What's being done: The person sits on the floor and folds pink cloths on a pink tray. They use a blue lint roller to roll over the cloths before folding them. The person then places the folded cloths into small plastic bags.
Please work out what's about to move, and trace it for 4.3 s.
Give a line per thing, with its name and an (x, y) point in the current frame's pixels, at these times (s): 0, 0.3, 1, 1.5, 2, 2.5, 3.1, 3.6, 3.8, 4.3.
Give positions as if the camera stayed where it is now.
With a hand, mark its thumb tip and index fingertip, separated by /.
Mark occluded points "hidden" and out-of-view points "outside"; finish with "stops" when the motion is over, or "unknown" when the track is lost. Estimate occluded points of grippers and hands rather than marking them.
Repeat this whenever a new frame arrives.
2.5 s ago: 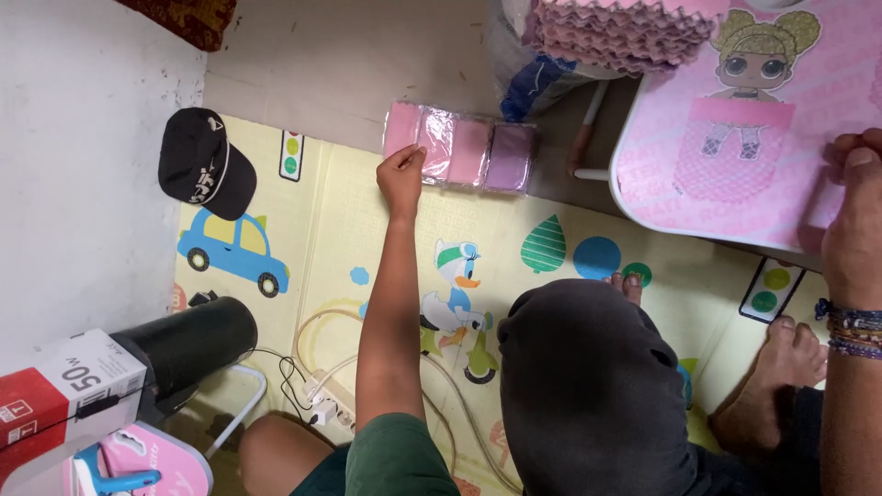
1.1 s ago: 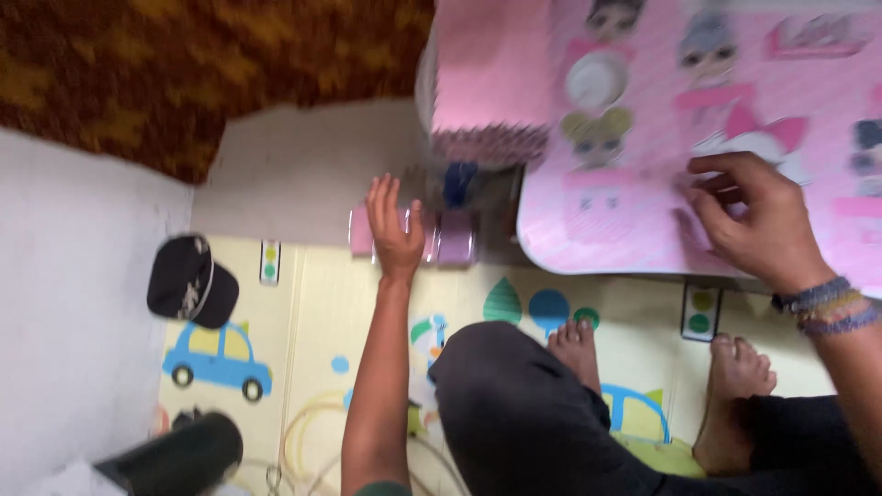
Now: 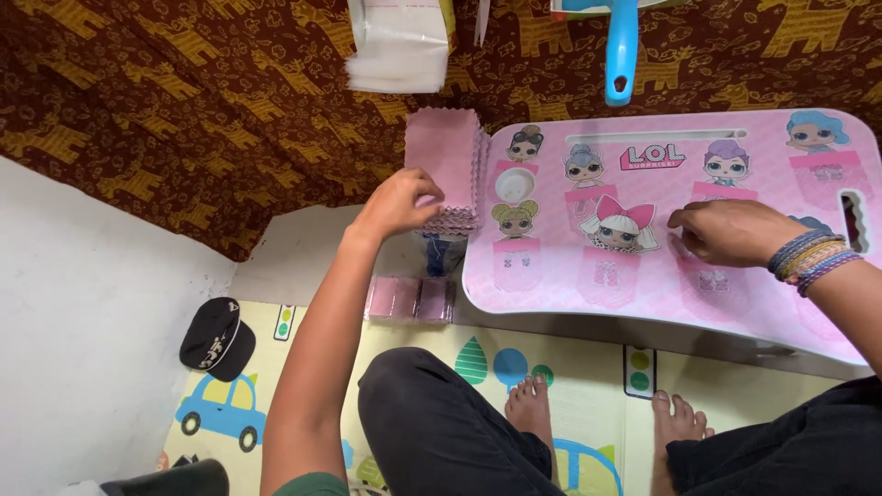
pink and grey cloth with zigzag edges: hidden (446, 160) (633, 259) (632, 240) (630, 220) stops
blue lint roller: (623, 28) (623, 28) (623, 28) (623, 28) (623, 28) (623, 28) outside (712, 245) (694, 223) (680, 206)
left hand: (438, 207)/(443, 202) (439, 182)/(438, 188) (590, 206)/(589, 213) (568, 287)/(577, 274) (568, 306)/(583, 275) (579, 312)/(598, 284) (552, 306)/(582, 284) (575, 306)/(576, 286) (574, 300)/(576, 281) (568, 302)/(573, 283)
right hand: (679, 239)/(676, 239) (686, 238)/(682, 233) (668, 268)/(645, 211) (687, 257)/(685, 250) (680, 232)/(685, 207) outside/(629, 38) (726, 73)/(724, 33) (732, 273)/(738, 247) (707, 246)/(714, 224) (692, 226)/(701, 208)

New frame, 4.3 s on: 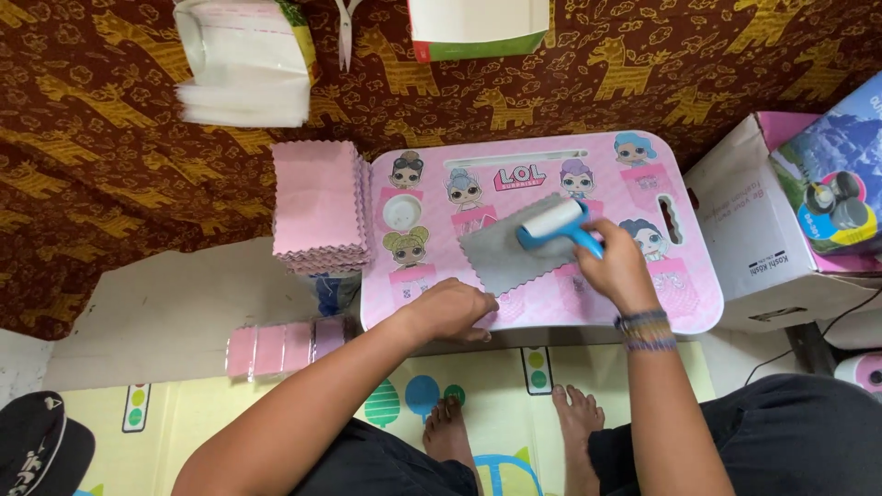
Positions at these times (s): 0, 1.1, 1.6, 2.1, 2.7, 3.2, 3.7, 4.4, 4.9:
blue lint roller: (562, 229) (523, 237) (522, 237) (541, 283) (489, 232) (520, 285) (493, 252) (493, 260) (533, 308)
left hand: (483, 335)/(484, 314) (474, 344)/(486, 300) (474, 346)/(484, 300) (459, 341)/(456, 302) (460, 340)/(456, 295) (455, 330)/(455, 299) (451, 325)/(435, 306) (452, 323)/(435, 305) (460, 331)/(459, 296)
right hand: (576, 248)/(580, 230) (534, 257)/(536, 236) (532, 260)/(534, 238) (554, 309)/(556, 284) (499, 256)/(499, 237) (531, 319)/(532, 296) (502, 279)/(504, 256) (503, 292)/(503, 270) (553, 341)/(551, 315)

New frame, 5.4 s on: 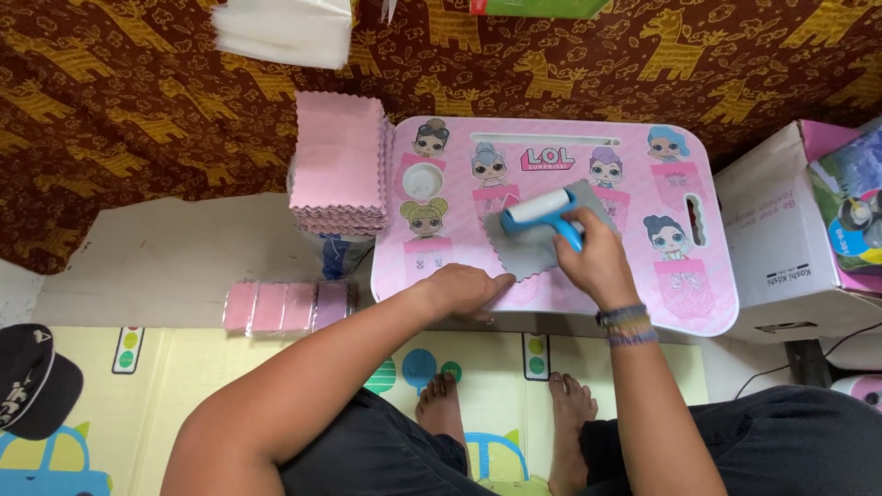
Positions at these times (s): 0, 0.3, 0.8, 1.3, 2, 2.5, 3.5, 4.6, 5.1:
blue lint roller: (547, 216) (540, 206) (586, 276) (569, 203) (611, 260) (595, 197) (624, 252) (589, 251) (548, 227)
right hand: (557, 237)/(561, 218) (551, 227)/(554, 208) (605, 301)/(605, 276) (580, 221)/(583, 202) (638, 283)/(638, 260) (609, 214)/(613, 195) (643, 278)/(645, 255) (600, 277)/(606, 253) (556, 247)/(561, 226)

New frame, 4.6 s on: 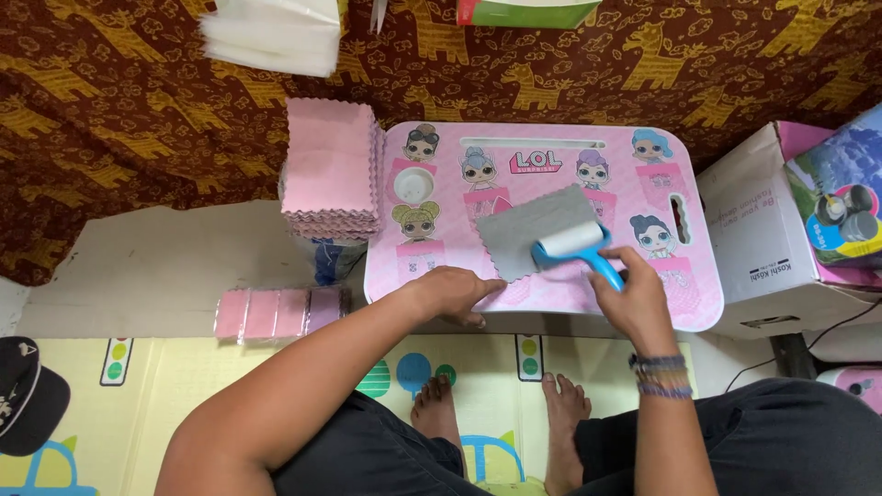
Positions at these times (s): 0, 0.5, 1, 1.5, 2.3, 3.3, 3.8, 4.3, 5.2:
blue lint roller: (580, 249) (539, 227) (534, 225) (537, 271) (532, 267) (512, 213) (549, 276) (546, 216) (589, 242)
left hand: (479, 325)/(498, 285) (478, 325)/(494, 289) (479, 325)/(478, 299) (467, 309)/(454, 293) (466, 309)/(452, 294) (482, 328)/(481, 302) (482, 323)/(484, 299) (486, 327)/(497, 291) (485, 324)/(496, 292)
right hand: (592, 275)/(597, 251) (547, 247)/(552, 226) (541, 249)/(546, 228) (550, 302)/(552, 278) (541, 301)/(545, 275) (519, 237)/(525, 216) (566, 302)/(568, 279) (555, 235)/(560, 217) (603, 264)/(608, 243)

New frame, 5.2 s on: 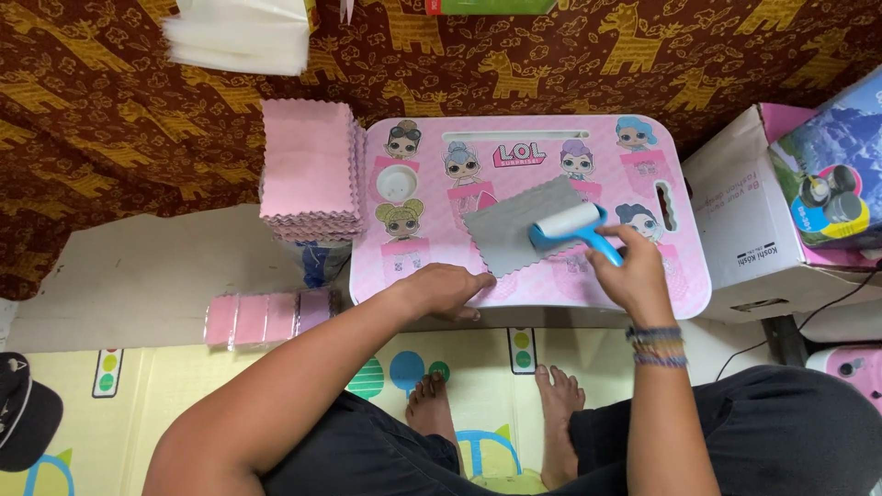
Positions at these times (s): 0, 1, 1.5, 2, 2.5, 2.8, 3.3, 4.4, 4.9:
blue lint roller: (576, 230) (602, 239) (569, 184) (567, 185) (598, 243) (561, 213) (553, 199) (531, 225) (514, 255)
left hand: (474, 317)/(484, 284) (471, 316)/(484, 283) (471, 314)/(485, 280) (471, 315)/(484, 280) (468, 318)/(483, 282) (469, 316)/(483, 281) (463, 307)/(467, 275) (454, 296)/(439, 280) (446, 293)/(436, 278)
right hand: (591, 251)/(595, 230) (626, 256)/(627, 235) (588, 198)/(588, 181) (584, 202)/(588, 185) (612, 266)/(618, 245) (571, 235)/(578, 215) (563, 219)/(568, 199) (540, 250)/(544, 229) (523, 285)/(525, 262)

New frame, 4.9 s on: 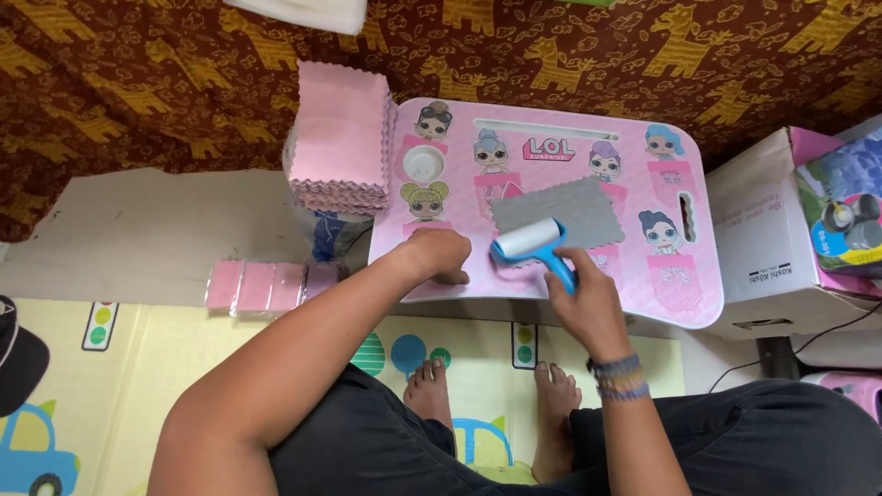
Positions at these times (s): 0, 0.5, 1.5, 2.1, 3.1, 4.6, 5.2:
pink and grey cloth with zigzag edges: (558, 216) (558, 216) (558, 216) (558, 216) (566, 220) (550, 246) (542, 242)
blue lint roller: (537, 248) (508, 199) outside outside (578, 7) stops
left hand: (465, 279)/(455, 264) (466, 282)/(454, 265) (473, 287)/(447, 270) (474, 284)/(446, 268) (488, 206)/(482, 206) (527, 241)/(522, 228) (514, 256)/(513, 235)
right hand: (548, 278)/(552, 255) (516, 223)/(521, 203) (729, 17)/outside outside/(550, 9) (626, 207)/(608, 179) (583, 260)/(576, 236) (571, 250)/(561, 231)

